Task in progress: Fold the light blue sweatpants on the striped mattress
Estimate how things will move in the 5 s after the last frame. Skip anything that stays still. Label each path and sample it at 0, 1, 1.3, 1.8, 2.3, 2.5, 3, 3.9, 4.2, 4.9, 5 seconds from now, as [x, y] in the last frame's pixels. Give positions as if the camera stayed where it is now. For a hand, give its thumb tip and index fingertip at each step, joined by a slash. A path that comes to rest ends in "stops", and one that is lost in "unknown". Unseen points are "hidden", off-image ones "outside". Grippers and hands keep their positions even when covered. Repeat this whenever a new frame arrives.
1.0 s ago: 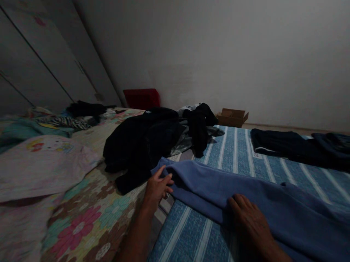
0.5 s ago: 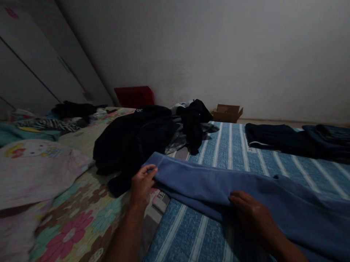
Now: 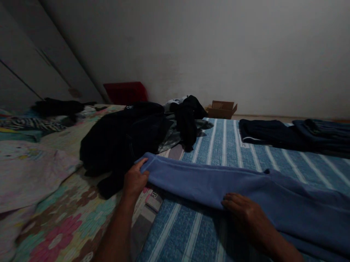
light blue sweatpants: [245, 189] [239, 192] [241, 192] [237, 191] [240, 189] [243, 191] [243, 186] [241, 188] [242, 187] [242, 191] [242, 191]
right hand: [235, 208]/[221, 206] [282, 217]/[266, 201] [287, 225]/[269, 212] [285, 227]/[267, 211] [280, 225]/[266, 210] [293, 224]/[284, 208] [339, 203]/[334, 196] [327, 192]/[321, 185] [279, 174]/[265, 170] [285, 177]/[276, 177] [286, 177]/[277, 176]

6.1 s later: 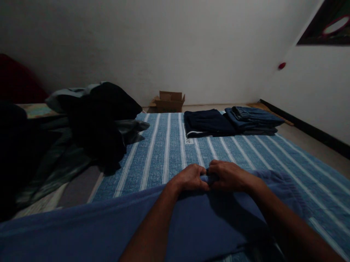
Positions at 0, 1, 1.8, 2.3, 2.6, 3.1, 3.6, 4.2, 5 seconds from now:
light blue sweatpants: [187, 220] [188, 220] [188, 218] [188, 215] [188, 215] [182, 213] [180, 212] [193, 226] [190, 223]
left hand: [208, 191]/[205, 185] [210, 192]/[202, 193] [205, 202]/[207, 199] [212, 206]/[215, 204] [211, 206]/[216, 206] [216, 210]/[218, 208] [212, 214]/[214, 213] [193, 201]/[198, 207] [193, 180]/[192, 181]

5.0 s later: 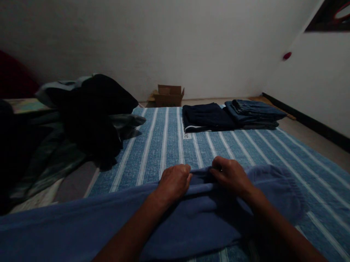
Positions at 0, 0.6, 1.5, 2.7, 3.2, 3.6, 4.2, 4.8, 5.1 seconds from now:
light blue sweatpants: [186, 218] [185, 216] [187, 219] [185, 213] [187, 211] [186, 210] [184, 211] stops
left hand: [190, 175]/[189, 177] [202, 187]/[194, 188] [198, 189]/[200, 181] [209, 181]/[204, 177] [215, 179]/[210, 178] stops
right hand: [212, 170]/[214, 172] [208, 164]/[209, 166] [215, 183]/[217, 187] [242, 226]/[237, 224] [238, 241]/[233, 246] [240, 247]/[228, 237] [243, 238]/[238, 237] [232, 235]/[232, 231] [227, 227]/[226, 226]

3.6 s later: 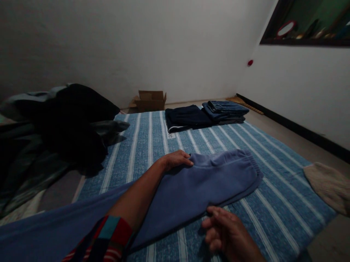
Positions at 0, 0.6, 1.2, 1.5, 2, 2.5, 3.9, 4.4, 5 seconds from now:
light blue sweatpants: [173, 196] [171, 197] [172, 197] [171, 198] [171, 200] [172, 198] [174, 196] [170, 200] [168, 203]
left hand: [194, 166]/[193, 166] [194, 168]/[192, 166] [194, 168]/[191, 167] [195, 168]/[191, 167] [193, 167]/[189, 167] [194, 168]/[192, 167] [194, 165]/[189, 168] [192, 169]/[186, 171] [186, 172]/[182, 172]
right hand: [213, 209]/[209, 209] [216, 203]/[215, 206] [208, 203]/[209, 202] [204, 198]/[205, 199] [212, 209]/[212, 212] [209, 204]/[210, 209] [240, 185]/[241, 187] [224, 197]/[228, 201] [196, 215]/[192, 239]

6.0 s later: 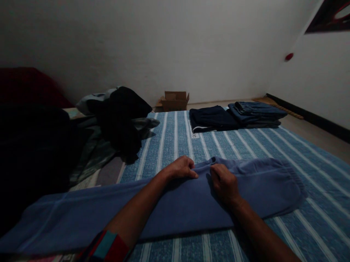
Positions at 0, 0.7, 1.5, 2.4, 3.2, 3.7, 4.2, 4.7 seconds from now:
right hand: [214, 171]/[208, 171] [198, 226]/[191, 223] [211, 243]/[206, 245] [204, 231]/[201, 242] [199, 221]/[190, 248] [200, 225]/[191, 253] [192, 223]/[188, 231] [192, 236]/outside

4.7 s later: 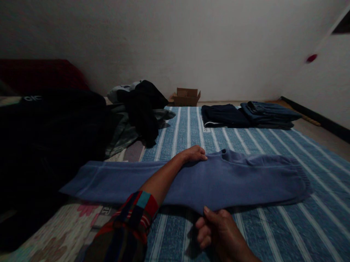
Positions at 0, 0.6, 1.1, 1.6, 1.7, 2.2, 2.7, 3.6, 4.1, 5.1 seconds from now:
light blue sweatpants: [201, 182] [200, 184] [200, 187] [201, 184] [199, 183] [195, 182] [192, 184] [190, 187] [191, 187] [187, 189]
left hand: [207, 160]/[202, 160] [203, 163]/[199, 163] [196, 168]/[196, 166] [194, 169]/[195, 170] [192, 170]/[195, 171] [177, 174]/[182, 176] [160, 174]/[161, 170] [156, 175]/[159, 174] [156, 178]/[158, 175] [89, 180]/[88, 171]
right hand: [203, 203]/[197, 224] [202, 205]/[197, 224] [203, 208]/[199, 234] unknown

